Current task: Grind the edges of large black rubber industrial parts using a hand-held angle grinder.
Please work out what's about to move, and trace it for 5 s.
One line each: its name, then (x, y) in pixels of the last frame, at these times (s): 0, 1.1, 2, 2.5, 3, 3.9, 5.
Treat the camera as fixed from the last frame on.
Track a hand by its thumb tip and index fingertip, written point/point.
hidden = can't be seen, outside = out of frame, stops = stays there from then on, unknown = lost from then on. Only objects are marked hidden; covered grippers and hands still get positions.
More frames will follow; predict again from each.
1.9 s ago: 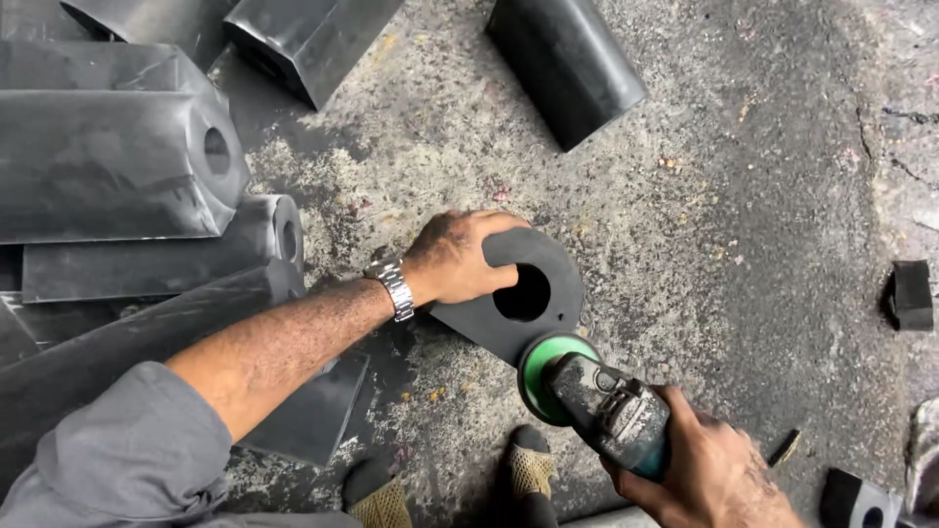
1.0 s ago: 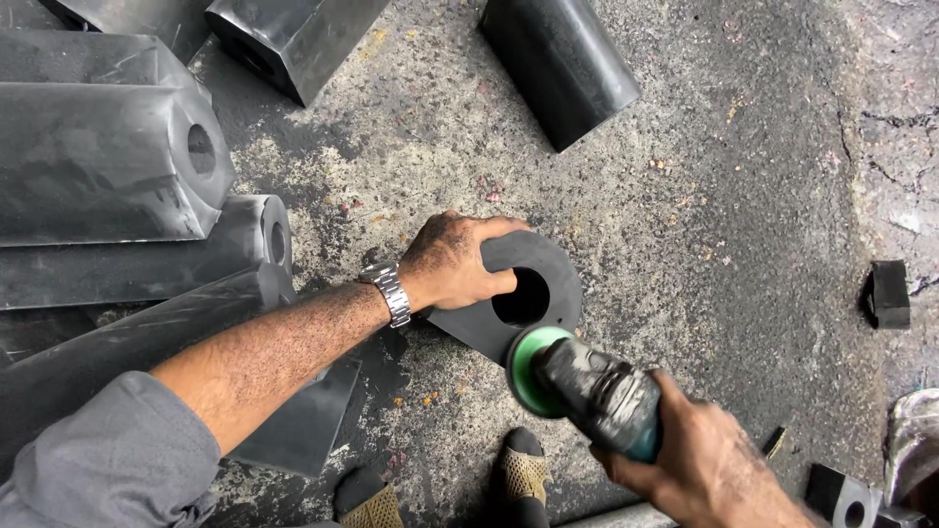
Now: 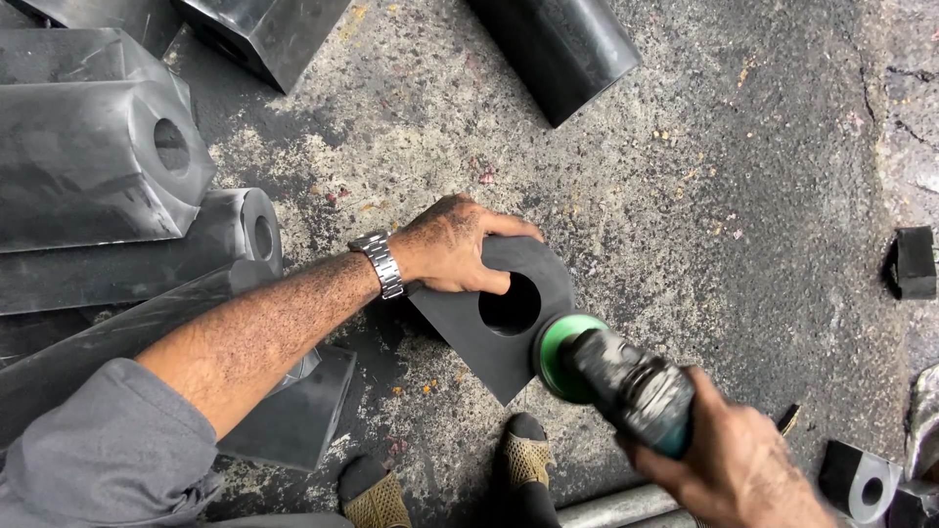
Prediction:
angle grinder with green disc: (641, 396) (693, 382) (620, 387) (632, 360) (600, 387) (596, 433) (610, 429)
black D-shaped rubber block with bore: (496, 311) (491, 310) (471, 306) stops
left hand: (508, 289)/(532, 241) (498, 308)/(522, 255) (515, 257)/(512, 231) (523, 218)/(505, 206) (520, 219)/(501, 207) (514, 224)/(486, 215) (465, 301)/(410, 201)
right hand: (642, 471)/(664, 399) (662, 429)/(708, 377) (618, 455)/(649, 380) (627, 424)/(664, 379) (626, 433)/(647, 382) (622, 472)/(639, 393) (626, 476)/(652, 391)

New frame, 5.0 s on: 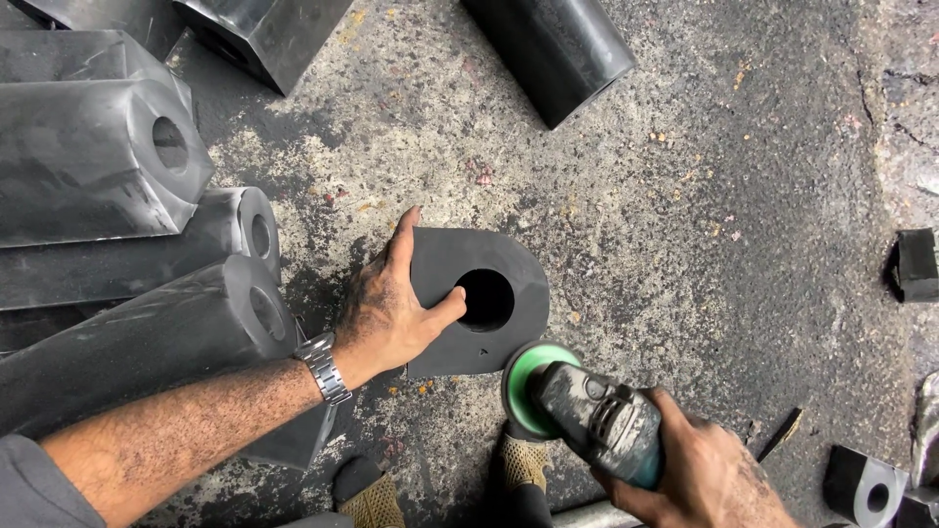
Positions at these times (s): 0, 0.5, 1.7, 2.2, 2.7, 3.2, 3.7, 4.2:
angle grinder with green disc: (610, 428) (598, 442) (579, 409) (598, 373) (571, 405) (606, 364) (585, 413) (655, 356)
black D-shaped rubber block with bore: (469, 301) (457, 305) (443, 305) (445, 302) (449, 302) (443, 303) (442, 302) (450, 302)
left hand: (461, 299)/(407, 202) (453, 276)/(419, 172) (445, 304)/(480, 206) (463, 243)/(472, 208) (459, 244)/(467, 209) (458, 246)/(466, 210) (454, 248)/(463, 210) (450, 285)/(438, 232)
right hand: (626, 475)/(653, 390) (622, 489)/(639, 401) (613, 454)/(620, 374) (610, 434)/(634, 373) (598, 448)/(608, 360) (622, 432)/(649, 357) (616, 444)/(628, 367) (641, 414)/(669, 348)

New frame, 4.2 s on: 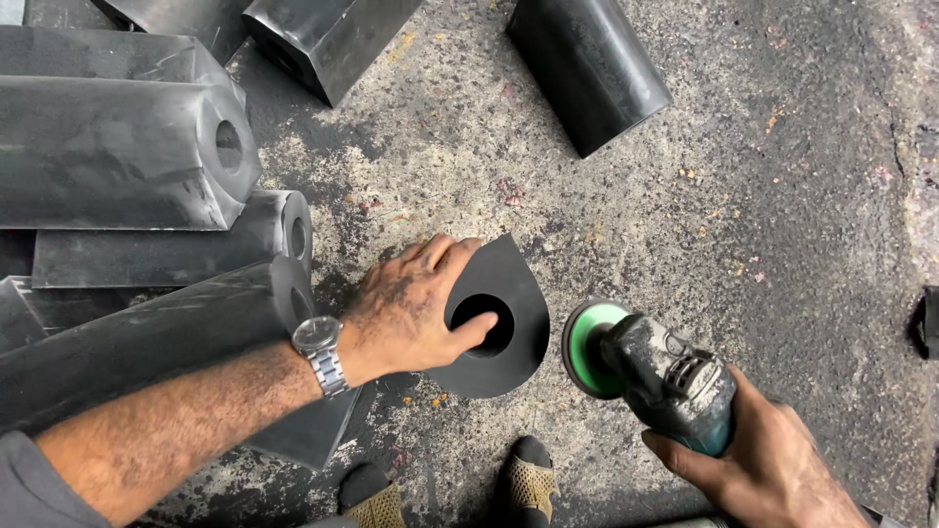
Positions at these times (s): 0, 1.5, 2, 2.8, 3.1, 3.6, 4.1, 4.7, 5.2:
angle grinder with green disc: (679, 387) (581, 426) (601, 402) (590, 451) (659, 367) (623, 417) (634, 400) (586, 434) (610, 394)
black D-shaped rubber block with bore: (481, 318) (462, 326) (459, 325) (460, 326) (460, 323) (470, 321) (470, 319) (467, 312) (461, 316)
left hand: (483, 302)/(475, 251) (491, 260)/(497, 237) (489, 261)/(499, 235) (490, 260)/(501, 236) (487, 255)/(492, 235) (470, 226)/(463, 218) (467, 224)/(460, 221) (444, 299)/(420, 189) (442, 302)/(445, 194)
right hand: (664, 445)/(693, 380) (610, 458)/(608, 376) (624, 451)/(630, 376) (625, 471)/(636, 401) (648, 424)/(683, 373) (630, 481)/(649, 395) (642, 461)/(658, 385) (612, 480)/(625, 401) (623, 441)/(642, 381)

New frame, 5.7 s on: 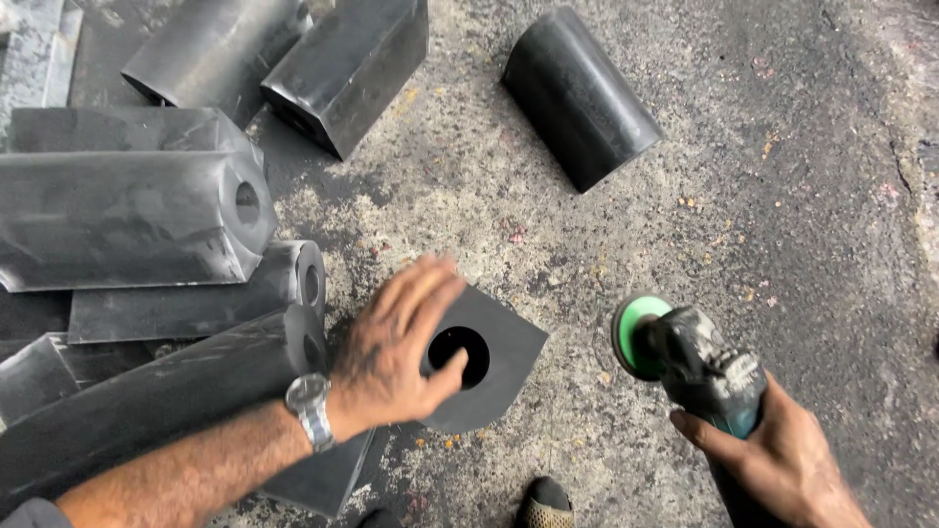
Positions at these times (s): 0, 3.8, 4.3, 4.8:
black D-shaped rubber block with bore: (467, 355) (762, 169) stops
black D-shaped rubber block with bore: (580, 100) (580, 100) (581, 87) (525, 168)
left hand: (459, 366)/(448, 274) (681, 177)/(739, 106) (608, 157)/(645, 112) (516, 238)/(561, 221)

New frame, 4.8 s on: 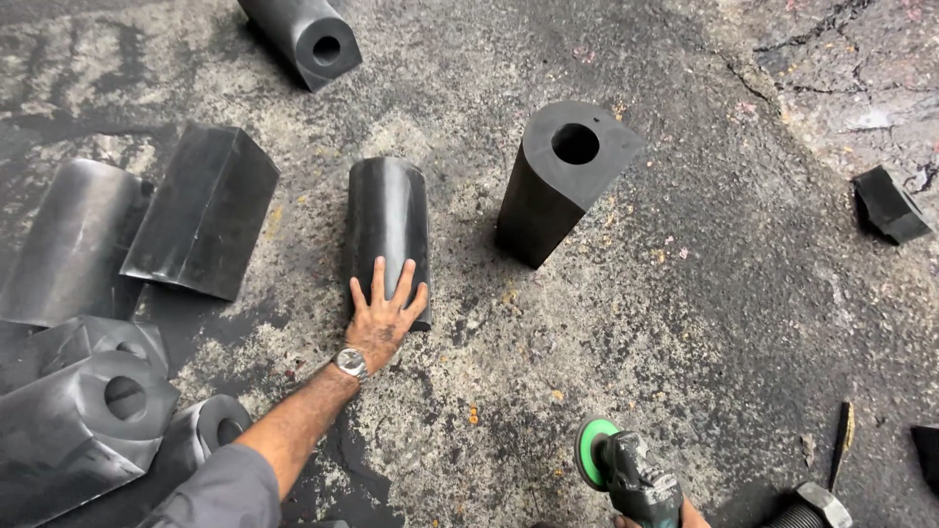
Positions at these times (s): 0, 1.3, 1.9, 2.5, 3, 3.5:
angle grinder with green disc: hidden (666, 437) (671, 396) (680, 407) (637, 423) (594, 515)
black D-shaped rubber block with bore: (389, 239) (472, 329) (490, 320) (440, 343) (460, 367) (480, 386)
left hand: (394, 311)/(423, 280) (468, 304)/(467, 254) (482, 298)/(474, 256) (407, 328)/(386, 287) (442, 362)/(432, 316) outside

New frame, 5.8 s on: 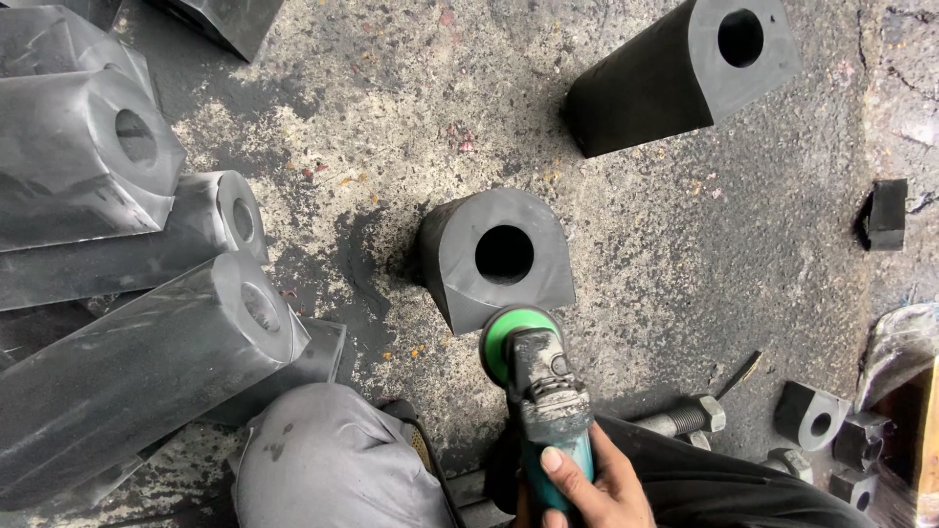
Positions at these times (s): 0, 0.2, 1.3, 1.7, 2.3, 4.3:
angle grinder with green disc: (552, 405) (594, 394) (574, 377) (575, 374) (540, 353) (592, 366)
right hand: (570, 441)/(583, 416) (579, 435)/(580, 410) (555, 423)/(582, 388) (561, 404)/(567, 391) (546, 397)/(573, 373) (597, 403)/(595, 384)

